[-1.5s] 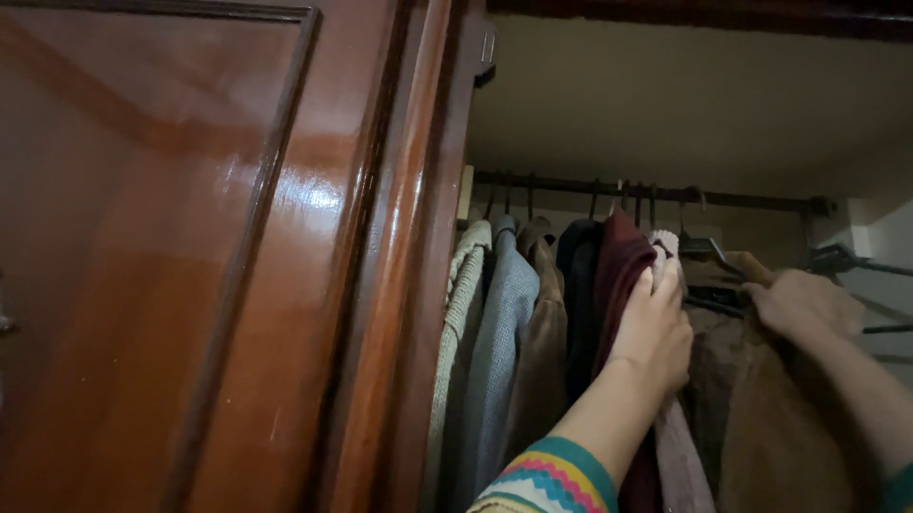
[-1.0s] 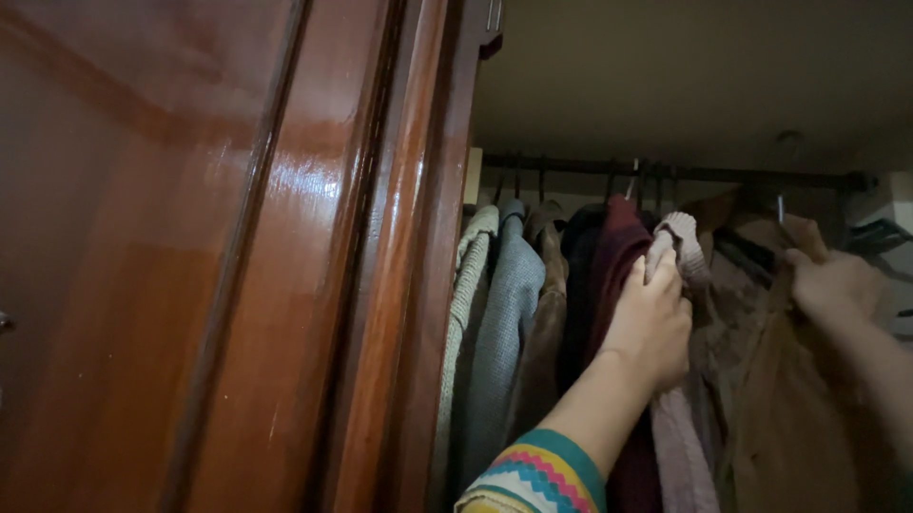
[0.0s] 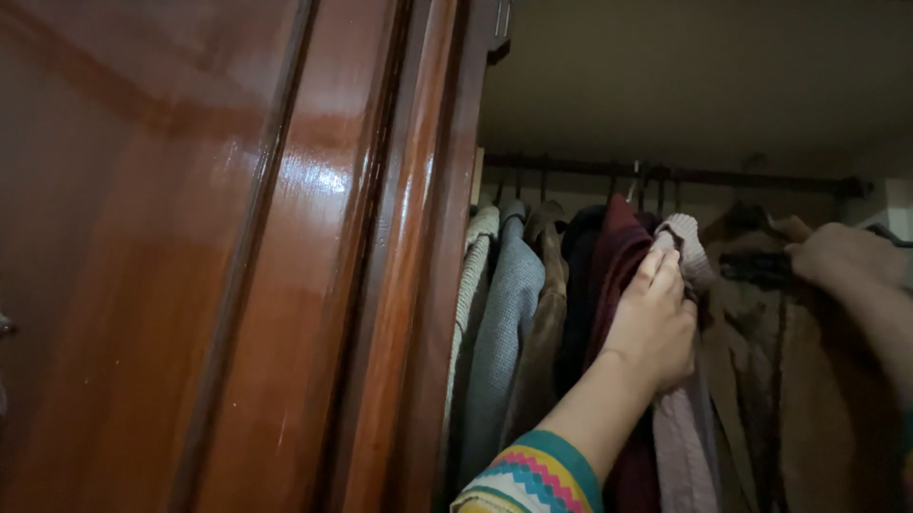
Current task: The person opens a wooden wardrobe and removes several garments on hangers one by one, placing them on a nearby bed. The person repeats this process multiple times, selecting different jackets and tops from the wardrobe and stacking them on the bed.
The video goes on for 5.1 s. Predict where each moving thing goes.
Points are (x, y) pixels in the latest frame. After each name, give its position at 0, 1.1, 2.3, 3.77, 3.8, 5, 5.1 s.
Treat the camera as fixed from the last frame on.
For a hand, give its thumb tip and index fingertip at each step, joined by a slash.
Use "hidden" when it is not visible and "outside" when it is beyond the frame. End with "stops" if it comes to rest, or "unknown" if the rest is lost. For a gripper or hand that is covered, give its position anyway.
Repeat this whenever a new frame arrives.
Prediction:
tan blazer on hanger: (792, 392) outside hidden hidden hidden hidden hidden
left hand: (690, 337)/(673, 301) (829, 428)/(795, 365) unknown
right hand: (794, 251)/(831, 267) outside unknown

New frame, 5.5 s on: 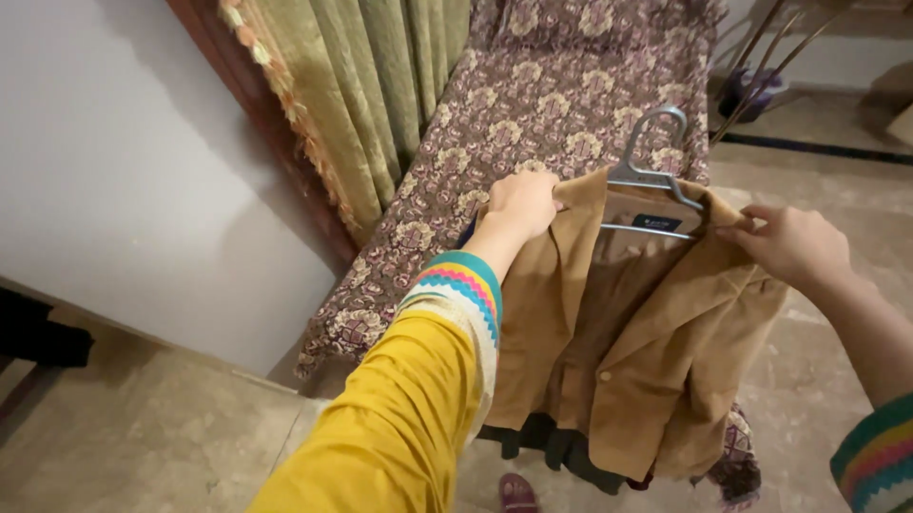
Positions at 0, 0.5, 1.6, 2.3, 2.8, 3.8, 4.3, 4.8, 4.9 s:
left hand: (561, 204)/(553, 196) (569, 244)/(605, 195) (399, 232)/(368, 176) outside unknown
right hand: (722, 232)/(749, 217) (703, 261)/(742, 197) (439, 233)/(414, 164) (112, 330)/(17, 244) outside unknown

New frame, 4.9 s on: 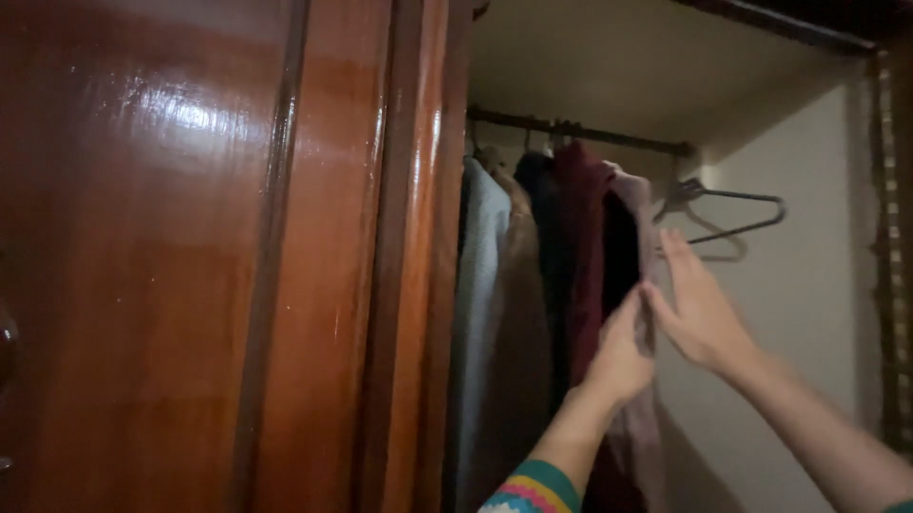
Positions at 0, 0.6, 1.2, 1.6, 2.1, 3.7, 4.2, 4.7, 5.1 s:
mauve sparkly sweater on hanger: (645, 342) (636, 317) (663, 292) (654, 297) (645, 277) hidden (664, 324) (773, 372) outside
left hand: (649, 339)/(641, 281) (614, 260)/(610, 229) (668, 236)/(657, 198) (617, 225)/(608, 196) (603, 222)/(604, 184) (602, 218)/(600, 184) (615, 222)/(610, 195) (701, 284)/(658, 252) (836, 337)/(803, 270)
right hand: (650, 288)/(670, 234) (612, 187)/(615, 148) (668, 191)/(657, 172) (651, 195)/(672, 162) (683, 182)/(679, 185) unknown

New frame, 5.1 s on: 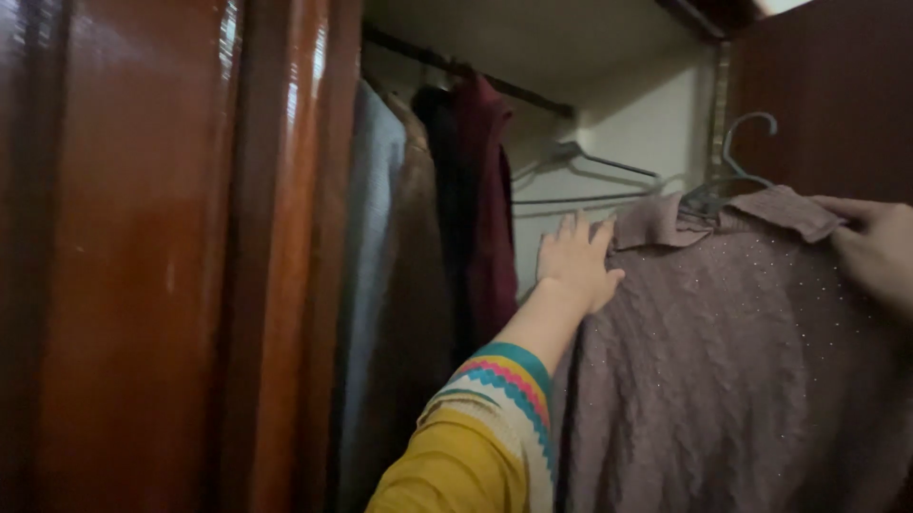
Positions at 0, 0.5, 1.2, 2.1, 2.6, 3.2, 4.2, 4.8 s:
mauve sparkly sweater on hanger: (728, 370) outside hidden hidden hidden hidden hidden hidden
left hand: (621, 274)/(606, 212) outside/(878, 267) unknown
right hand: (815, 215)/(809, 199) outside unknown

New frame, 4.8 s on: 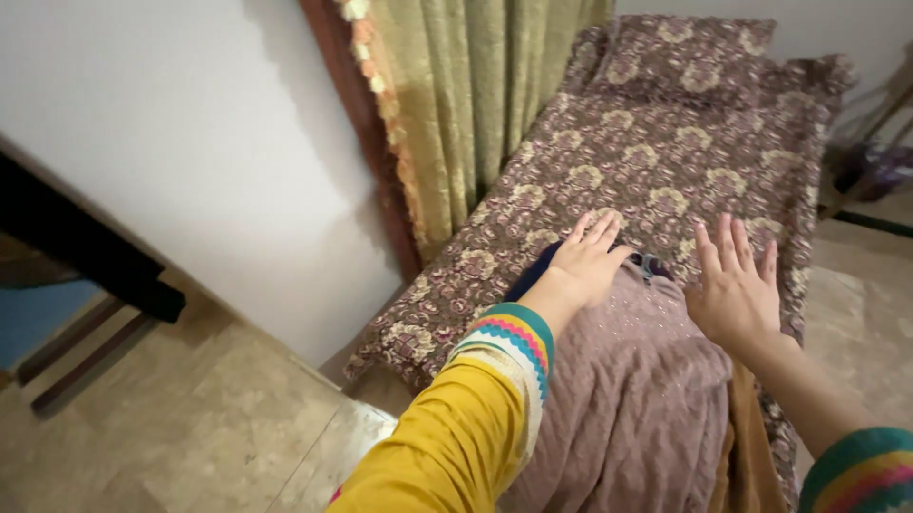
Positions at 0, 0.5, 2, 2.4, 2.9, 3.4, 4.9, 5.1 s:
left hand: (604, 272)/(629, 246) (540, 225)/(544, 176) outside outside unknown
right hand: (686, 285)/(703, 225) (575, 229)/(594, 155) outside outside unknown

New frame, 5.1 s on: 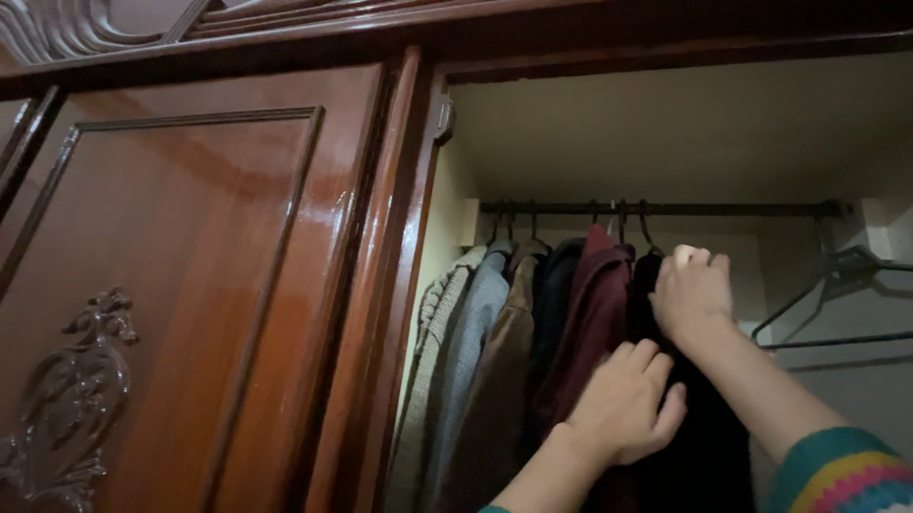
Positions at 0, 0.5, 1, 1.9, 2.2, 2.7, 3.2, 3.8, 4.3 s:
black jacket on hanger: (699, 406) (708, 395) (693, 386) (718, 392) (726, 391) (742, 416) (823, 476) outside hidden
left hand: (686, 403)/(663, 373) (631, 324)/(623, 269) (623, 325)/(622, 288) (616, 329)/(615, 293) (618, 330)/(615, 295) (621, 330)/(619, 297) (635, 342)/(626, 304) (730, 448)/(722, 386) outside
right hand: (663, 289)/(681, 264) (688, 281)/(707, 281) (699, 283)/(708, 289) (722, 285)/(740, 284) (722, 274)/(741, 267) (751, 283)/(774, 301) (806, 331)/(818, 325) outside outside

